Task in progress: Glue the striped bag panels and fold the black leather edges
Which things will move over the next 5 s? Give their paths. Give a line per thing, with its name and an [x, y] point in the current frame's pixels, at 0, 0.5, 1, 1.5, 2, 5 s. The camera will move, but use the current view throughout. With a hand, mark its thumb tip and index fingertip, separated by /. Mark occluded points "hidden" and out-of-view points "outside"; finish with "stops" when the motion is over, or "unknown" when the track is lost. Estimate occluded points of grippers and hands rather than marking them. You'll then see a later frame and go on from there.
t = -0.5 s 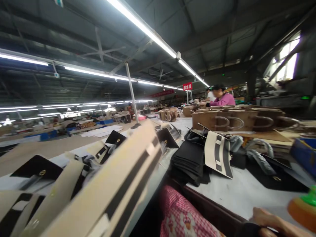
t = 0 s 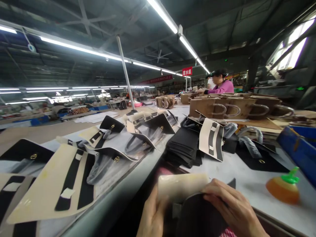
cream panel with black stripes: [179, 192] [177, 189] [176, 185] [172, 189] [173, 190] [179, 194]
black leather piece: [200, 217] [180, 215] [180, 216] [180, 217] [181, 218] [190, 220]
right hand: [207, 191]/[204, 195] [187, 192]/[177, 193] [181, 194]/[175, 192] [182, 194]/[177, 192] [181, 195]/[181, 197] [188, 188]/[185, 194]

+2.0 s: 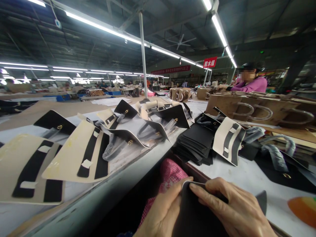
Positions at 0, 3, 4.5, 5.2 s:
cream panel with black stripes: [190, 184] [193, 188] [225, 181] [238, 180]
black leather piece: [198, 214] [204, 216] [231, 213] [244, 215]
left hand: [181, 193]/[183, 180] [175, 192]/[185, 187] [188, 189]/[202, 185] [208, 188]/[224, 182]
right hand: [203, 192]/[198, 193] [204, 185]/[199, 190] [261, 196]/[258, 199] [263, 196]/[258, 205]

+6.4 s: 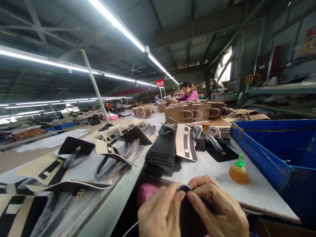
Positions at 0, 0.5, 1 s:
cream panel with black stripes: [184, 188] [163, 209] [152, 209]
black leather piece: [190, 216] [171, 212] hidden
left hand: [177, 193]/[183, 186] [147, 171]/[155, 190] [105, 194]/[141, 170]
right hand: [190, 191]/[193, 201] [195, 179]/[182, 179] [167, 183]/[173, 192]

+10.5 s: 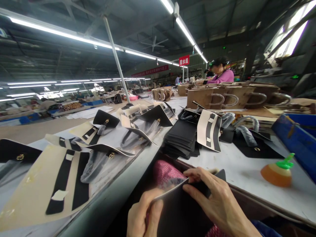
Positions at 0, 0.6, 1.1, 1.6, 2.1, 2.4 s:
cream panel with black stripes: [173, 189] [175, 189] [174, 182] [185, 173] stops
black leather piece: [184, 212] [186, 208] [187, 208] [190, 203] stops
right hand: [186, 181]/[185, 176] [188, 178]/[184, 174] [182, 179]/[178, 186] [213, 188]/[215, 185] [207, 175]/[207, 182] [208, 176]/[206, 182]

